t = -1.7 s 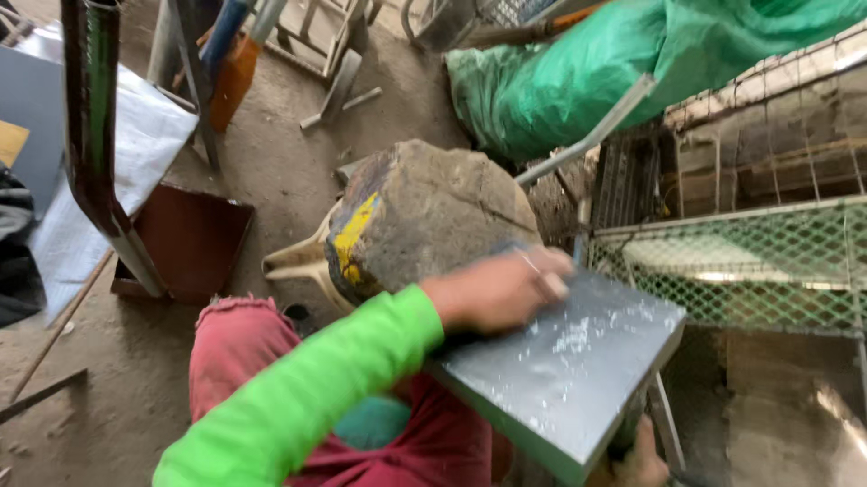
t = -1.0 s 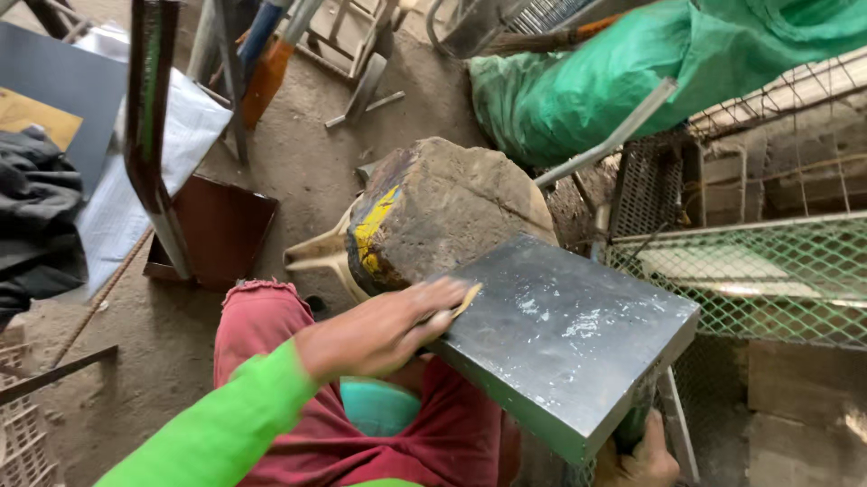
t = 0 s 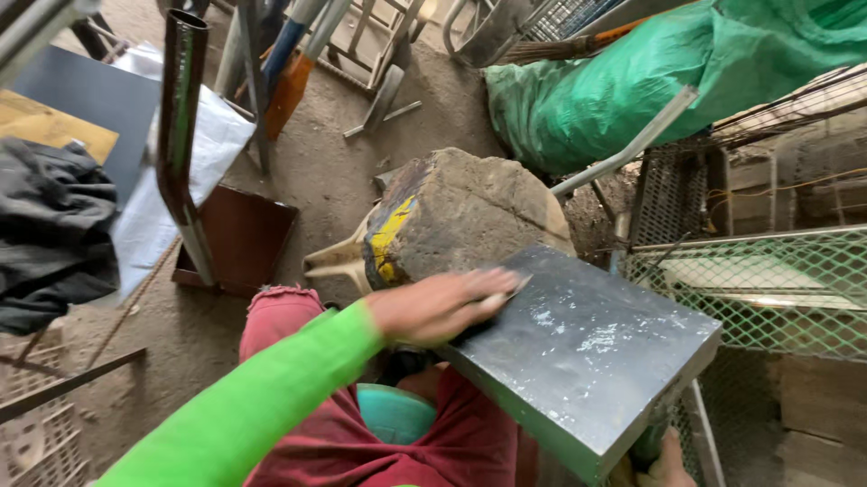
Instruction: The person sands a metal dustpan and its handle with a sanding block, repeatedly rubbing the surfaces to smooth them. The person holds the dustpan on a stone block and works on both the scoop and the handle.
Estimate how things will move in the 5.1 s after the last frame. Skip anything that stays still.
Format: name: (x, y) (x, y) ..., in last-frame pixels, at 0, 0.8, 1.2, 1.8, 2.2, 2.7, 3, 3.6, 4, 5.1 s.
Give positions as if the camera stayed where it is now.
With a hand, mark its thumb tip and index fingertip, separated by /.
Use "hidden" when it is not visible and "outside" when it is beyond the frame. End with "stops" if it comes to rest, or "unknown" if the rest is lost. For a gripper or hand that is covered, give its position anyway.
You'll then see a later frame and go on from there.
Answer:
dark gray metal dustpan with long handle: (583, 349) (575, 346) (574, 336) (565, 330) (575, 307) (549, 296) (563, 344) (552, 354) (548, 330) (553, 249)
folded gray sandpaper piece: (512, 288) (416, 366) (425, 375) (570, 485) (588, 385) (629, 363) (545, 266) (535, 274) (406, 301) (353, 327)
left hand: (499, 309)/(523, 284) (454, 395)/(475, 350) (467, 404)/(486, 352) (544, 485)/(572, 447) (571, 402)/(603, 364) (613, 390)/(649, 358) (553, 288)/(574, 268) (534, 283)/(544, 265) (394, 324)/(404, 291) (321, 343)/(356, 292)
right hand: (626, 428)/(651, 406) (620, 420)/(645, 399) (619, 424)/(645, 404) (608, 432)/(637, 412) (602, 432)/(632, 413) (598, 438)/(625, 423) (589, 445)/(630, 421) (594, 430)/(638, 416) (588, 435)/(622, 411) (672, 336)/(706, 314)

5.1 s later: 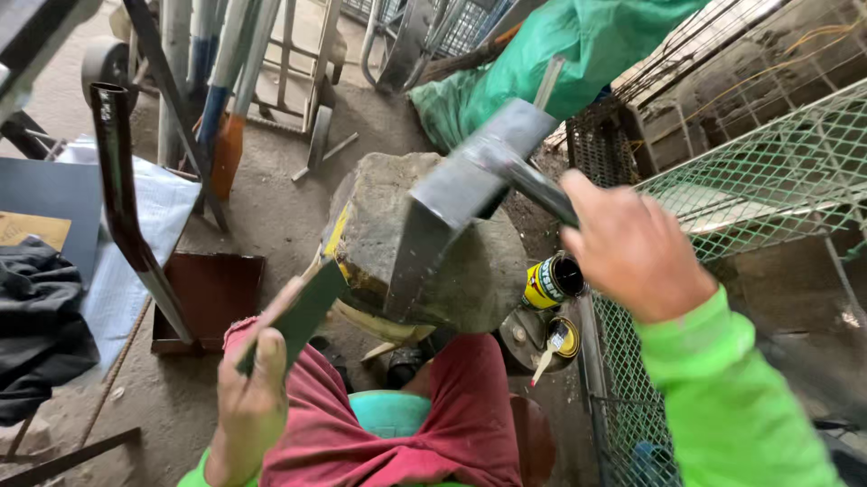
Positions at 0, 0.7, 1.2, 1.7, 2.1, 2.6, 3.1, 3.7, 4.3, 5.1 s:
dark gray metal dustpan with long handle: (458, 203) (462, 240) (442, 267) (439, 247) (439, 247) (455, 265) (443, 267) (428, 265) (380, 241) (342, 109)
folded gray sandpaper piece: (298, 314) (366, 389) (384, 372) (447, 360) (456, 329) (502, 102) (502, 77) (440, 199) (444, 59) (600, 115)
left hand: (270, 330)/(295, 288) (347, 409)/(362, 383) (378, 384)/(384, 359) (432, 340)/(439, 341) (435, 304)/(431, 301) (419, 231)/(396, 184) (406, 232)/(394, 190) (399, 234)/(385, 191) (414, 180)/(473, 180) (478, 25)/(519, 52)
right hand: (563, 229)/(576, 200) (473, 131)/(478, 134) (442, 180)/(433, 164) (498, 350)/(437, 322) (497, 330)/(466, 285) (513, 148)/(513, 106) (499, 159)/(507, 133) (449, 196)/(453, 162) (437, 114)/(437, 92) (605, 104)/(626, 99)

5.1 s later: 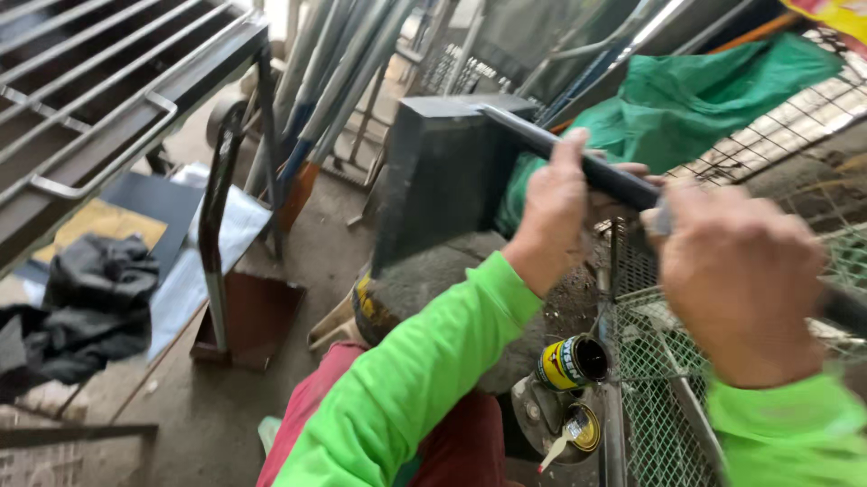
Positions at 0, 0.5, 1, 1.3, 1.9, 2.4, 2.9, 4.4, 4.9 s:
dark gray metal dustpan with long handle: (447, 169) (464, 144) (458, 180) (470, 184) (470, 179) (455, 181) (500, 348) (510, 278) (525, 266)
folded gray sandpaper piece: (664, 216) (552, 332) (500, 323) (511, 316) (511, 340) (515, 356) (543, 473) outside outside
left hand: (571, 129)/(599, 154) (532, 193)/(524, 207) (503, 232)/(494, 234) (484, 244)/(472, 254) (509, 254)/(506, 235) (503, 254)/(502, 233) (509, 257)/(510, 235) (560, 369)/(565, 341) (564, 366)/(567, 338)
right hand: (669, 209)/(688, 208) (566, 353)/(571, 299) (495, 355)/(510, 296) (498, 343)/(507, 290) (501, 367)/(508, 318) (506, 391)/(508, 339) outside/(536, 449) outside outside

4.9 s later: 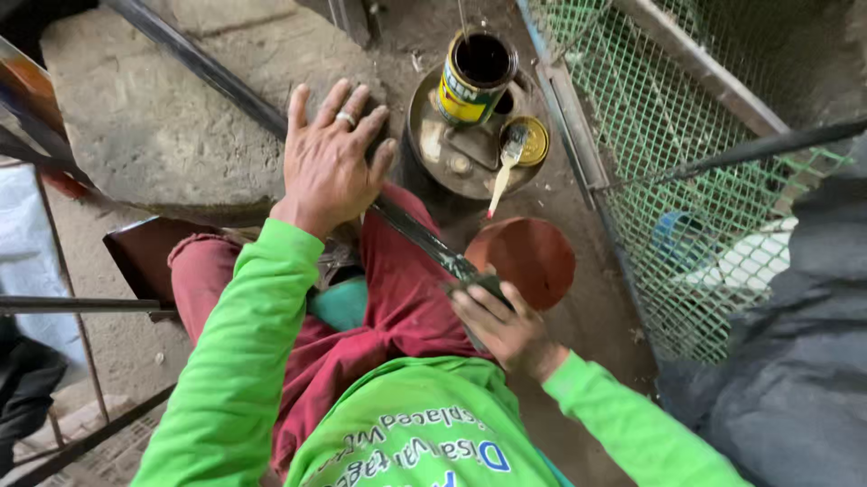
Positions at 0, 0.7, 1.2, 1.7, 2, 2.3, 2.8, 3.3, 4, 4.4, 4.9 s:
dark gray metal dustpan with long handle: (230, 84) (233, 116) (235, 104) (225, 115) (218, 116) (235, 109) (238, 112) (228, 101) (197, 91) (197, 91) (205, 84)
folded gray sandpaper piece: (480, 291) (508, 339) (483, 289) (478, 295) (471, 290) (505, 328) (521, 357) (468, 282) (448, 287) (421, 273) (355, 297)
left hand: (390, 161)/(378, 123) (388, 165)/(379, 134) (385, 152)/(381, 125) (383, 157)/(379, 131) (384, 162)/(376, 129) (384, 163)/(376, 129) (383, 159)/(376, 127) (384, 158)/(378, 127) (424, 271)/(431, 231) (413, 277)/(418, 255) (351, 314)/(323, 282)
right hand: (464, 335)/(444, 308) (524, 341)/(515, 301) (508, 325)/(485, 287) (505, 320)/(482, 284) (497, 318)/(479, 282) (500, 327)/(484, 292) (525, 359)/(510, 329) (489, 320)/(477, 280) (482, 285)/(469, 270) (457, 304)/(451, 261) (466, 327)/(463, 301)

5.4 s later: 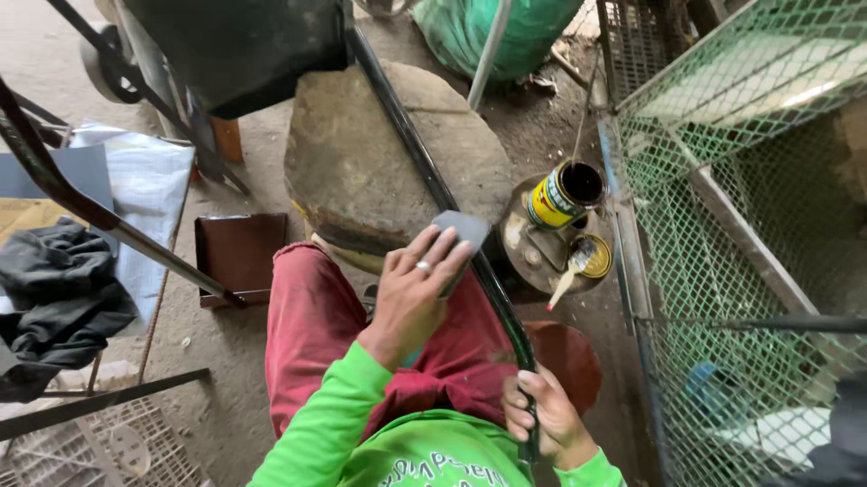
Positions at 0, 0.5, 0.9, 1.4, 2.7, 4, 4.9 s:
dark gray metal dustpan with long handle: (278, 47) (256, 43) (256, 41) (304, 45) (245, 35) (276, 3) (265, 25)
folded gray sandpaper piece: (458, 239) (472, 235) (440, 169) (426, 169) (424, 114) (426, 129) (390, 87)
left hand: (446, 282)/(466, 244) (473, 275)/(484, 225) (453, 189)/(451, 147) (437, 196)/(434, 154) (442, 141)/(441, 114) (430, 155)/(431, 117) (410, 110)/(407, 80)
right hand: (524, 370)/(512, 368) (536, 377)/(515, 366) (529, 383)/(499, 364) (485, 320)/(488, 276) (493, 317)/(477, 321) (480, 302)/(482, 235) (481, 300)/(481, 236)

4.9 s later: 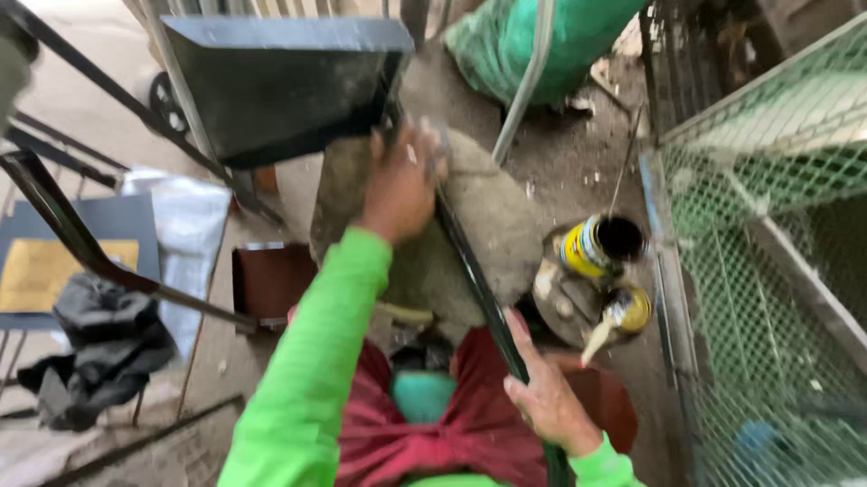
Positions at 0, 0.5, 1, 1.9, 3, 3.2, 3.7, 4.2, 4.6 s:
dark gray metal dustpan with long handle: (298, 88) (287, 86) (293, 77) (336, 46) (394, 28) (398, 24) (414, 55) (369, 86) (384, 88)
folded gray sandpaper piece: (423, 145) (450, 201) (451, 182) (434, 166) (432, 130) (470, 185) (464, 172) (475, 262) (482, 290)
left hand: (442, 169)/(441, 137) (448, 243)/(464, 200) (463, 227)/(466, 190) (463, 206)/(459, 170) (457, 163)/(452, 128) (485, 217)/(483, 179) (482, 205)/(481, 173) (479, 300)/(494, 257) (486, 321)/(497, 281)
right hand: (507, 382)/(510, 309) (511, 387)/(513, 311) (510, 385)/(516, 312) (519, 383)/(512, 314) (537, 368)/(513, 308) (529, 363)/(511, 301) outside/(568, 416) outside/(591, 416) outside/(580, 419)

